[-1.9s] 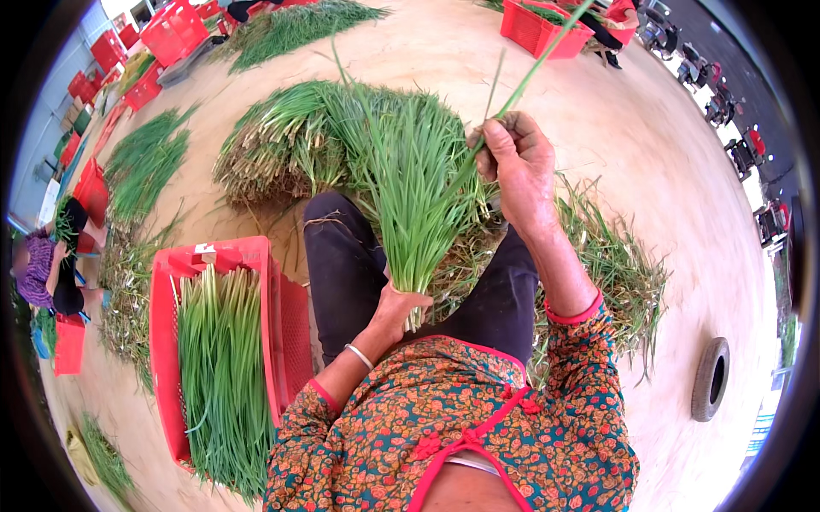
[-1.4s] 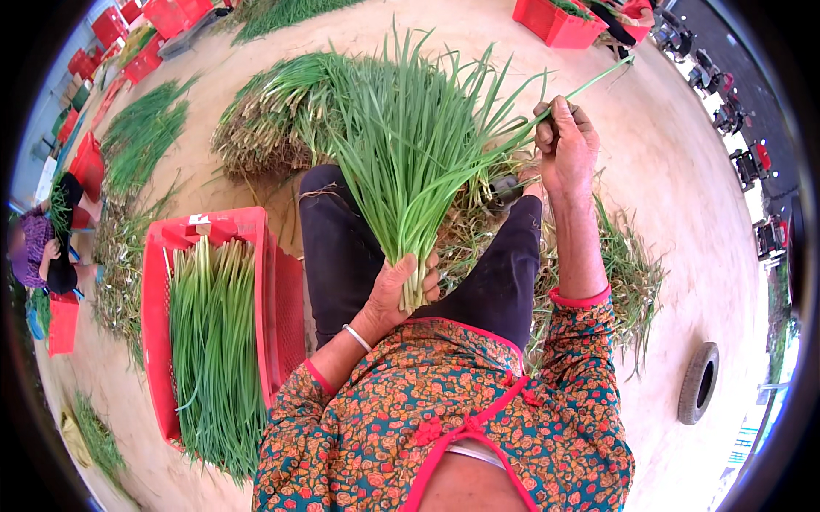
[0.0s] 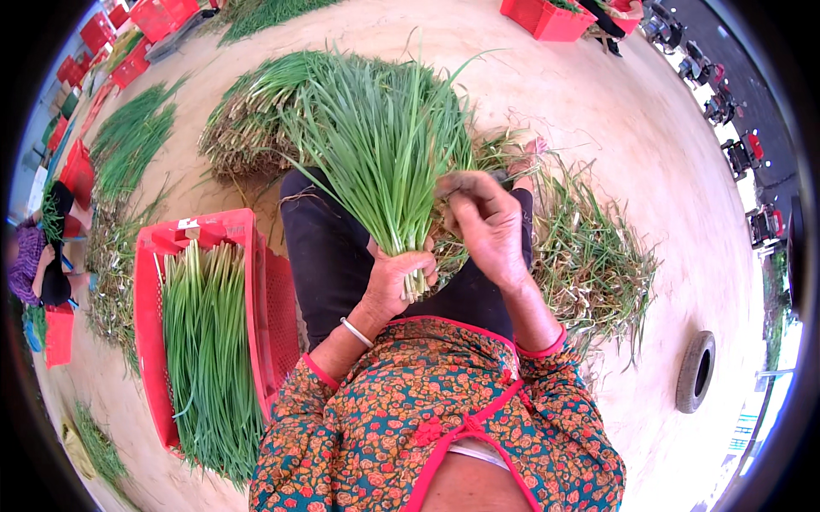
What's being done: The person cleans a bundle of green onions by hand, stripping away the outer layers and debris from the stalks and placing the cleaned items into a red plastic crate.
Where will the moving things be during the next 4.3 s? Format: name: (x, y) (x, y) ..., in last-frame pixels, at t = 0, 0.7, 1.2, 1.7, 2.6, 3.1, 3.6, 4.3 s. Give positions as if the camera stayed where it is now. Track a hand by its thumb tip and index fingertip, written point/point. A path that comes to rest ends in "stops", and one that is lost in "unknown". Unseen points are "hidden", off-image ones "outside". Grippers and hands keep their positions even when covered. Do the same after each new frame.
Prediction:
bundle of green onions: (387, 173) (386, 163) (356, 207) (332, 237) (352, 268) (366, 269) (390, 273) (405, 274)
left hand: (431, 258)/(425, 234) (426, 261)/(420, 245) (356, 349)/(353, 327) (348, 371)/(349, 338) (339, 396)/(343, 370) (343, 396)/(347, 374) (347, 392)/(354, 376) (347, 402)/(350, 368)
right hand: (457, 196)/(445, 186) (413, 195)/(412, 201) (356, 284)/(344, 283) (338, 300)/(332, 309) (354, 305)/(350, 319) (372, 355)/(389, 369) (392, 350)/(383, 346) (419, 357)/(417, 364)

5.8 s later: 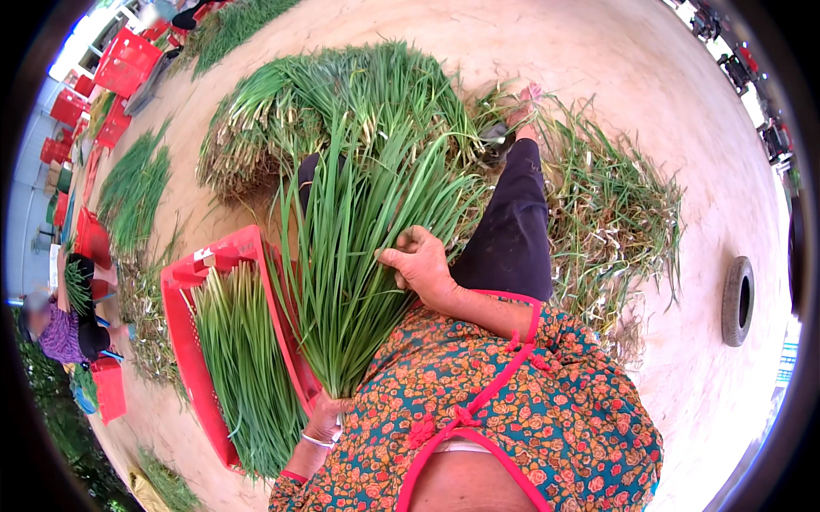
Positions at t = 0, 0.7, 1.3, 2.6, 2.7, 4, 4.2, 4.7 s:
bundle of green onions: (352, 275) (352, 264) (353, 269) (343, 245) (342, 244) (266, 154) (261, 147) (269, 150)
left hand: (362, 408)/(357, 377) (357, 402)/(351, 370) (360, 398)/(354, 366) (366, 377)/(362, 341) (367, 378)/(362, 342) (356, 253)/(342, 223) (361, 245)/(343, 214) (364, 254)/(347, 218)
right hand: (382, 253)/(394, 245) (395, 260)/(378, 249) (447, 262)/(444, 255) outside outside (389, 182)/(377, 177) (365, 183)/(351, 175) (381, 173)/(369, 171)

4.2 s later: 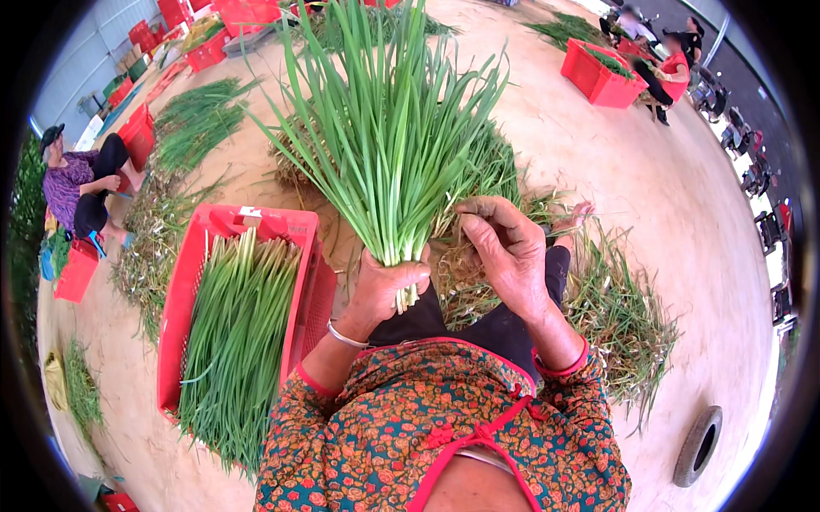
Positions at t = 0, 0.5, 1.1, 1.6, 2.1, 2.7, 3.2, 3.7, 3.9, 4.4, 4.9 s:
bundle of green onions: (387, 154) (393, 160) (401, 173) (421, 193) (452, 231) (455, 246) (454, 237) (462, 249) (457, 252) (470, 229) (442, 223)
stiff green stalk: hidden hidden hidden (533, 112) (391, 255) (502, 211) (501, 201) (534, 171) (626, 152) (545, 171) (548, 195)
left hand: (428, 269)/(423, 240) (429, 277)/(425, 244) (436, 298)/(436, 273) (449, 290)/(446, 281) (450, 306)/(445, 305) (452, 312)/(460, 310) (467, 315)/(470, 302) (472, 329)/(471, 314) (448, 313)/(459, 302) (473, 278)/(484, 270) (466, 271)/(469, 269)
right hand: (468, 223)/(460, 212) (481, 221)/(470, 215) (431, 196)/(432, 185) (451, 228)/(461, 224) (414, 278)/(410, 274) (504, 242)/(488, 263) (505, 222)/(494, 240) (540, 187)/(524, 203) (628, 169)/(616, 178) (547, 197)/(534, 214) (523, 232)/(503, 246)

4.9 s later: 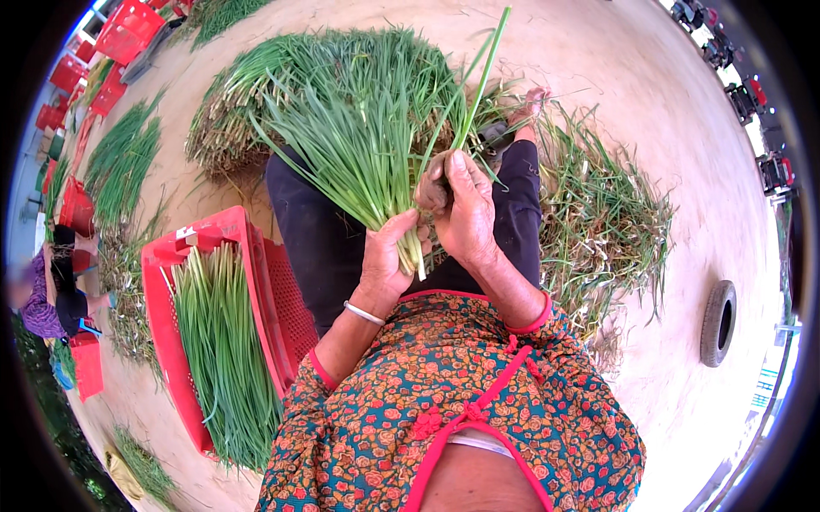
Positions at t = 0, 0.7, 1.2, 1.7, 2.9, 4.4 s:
bundle of green onions: (365, 166) (430, 212) (484, 229) (350, 169) (372, 157) (393, 138)
stiff green stalk: (479, 96) (434, 160) (513, 196) hidden hidden hidden
left hand: (410, 212)/(414, 207) (458, 303)/(467, 274) (473, 326)/(493, 301) (380, 243)/(392, 222) (383, 257)/(398, 226) (410, 249)/(408, 226)
right hand: (460, 151)/(440, 175) (503, 244)/(504, 279) (539, 283)/(539, 311) (617, 223)/(625, 212) (555, 94)/(559, 97) (445, 170)/(448, 163)

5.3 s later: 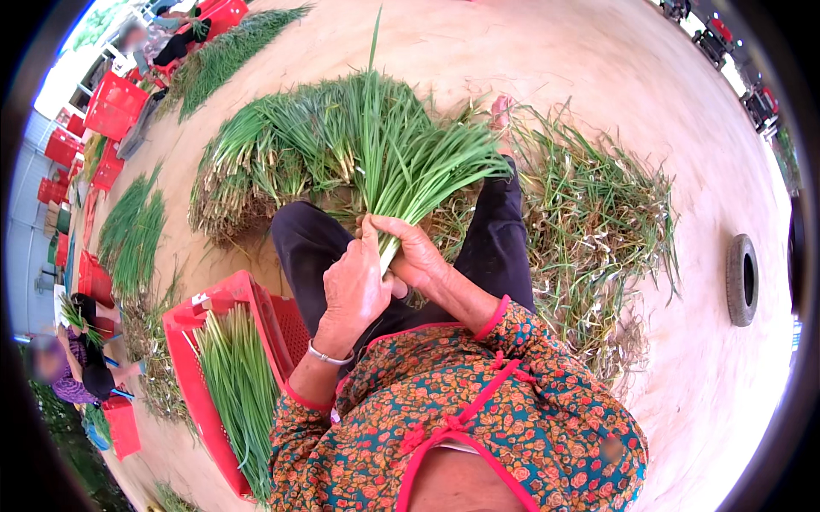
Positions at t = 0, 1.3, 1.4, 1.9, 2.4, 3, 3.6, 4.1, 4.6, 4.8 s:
bundle of green onions: (407, 179) (335, 203) (342, 207) (354, 208) (360, 197) (339, 210) (281, 233) (317, 288) (321, 273) (320, 270)
left hand: (381, 272)/(358, 217) (349, 265)/(368, 223) (353, 270)/(375, 228) (354, 273)/(407, 221) (350, 255)/(396, 218) (352, 208)/(365, 199) (308, 284)/(315, 266) (338, 398)/(338, 373) (340, 386)/(341, 362) (336, 383)/(338, 357)
right hand: (377, 218)/(370, 214) (382, 252)/(378, 239) (387, 254)/(387, 245) (459, 150)/(452, 150) (375, 250)/(385, 232) (398, 295)/(399, 284) (499, 208)/(497, 202) (367, 294)/(362, 291) (351, 282)/(352, 282) (352, 274)/(354, 262)

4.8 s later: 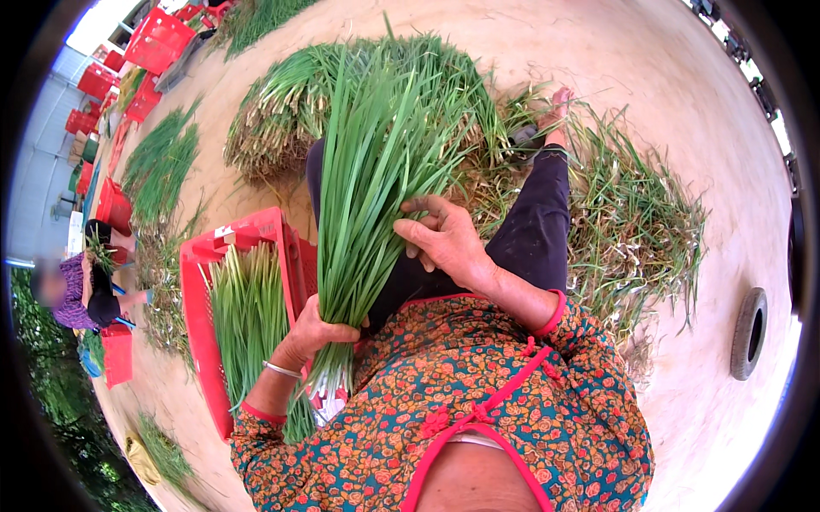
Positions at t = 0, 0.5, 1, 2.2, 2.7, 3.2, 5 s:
bundle of green onions: (363, 218) (361, 214) (361, 224) (361, 254) (354, 271) (365, 267) (392, 258)
left hand: (357, 337)/(364, 311) (352, 330)/(358, 304) (355, 329)/(364, 307) (327, 370)/(339, 338) (316, 388)/(329, 361) (326, 387)/(342, 351) (340, 382)/(353, 349)
right hand: (400, 226)/(402, 216) (411, 208)/(413, 205) (380, 247)/(388, 244) (469, 169)/(465, 160) (430, 221)/(435, 215) (429, 213)/(420, 194) (401, 134)/(396, 129)

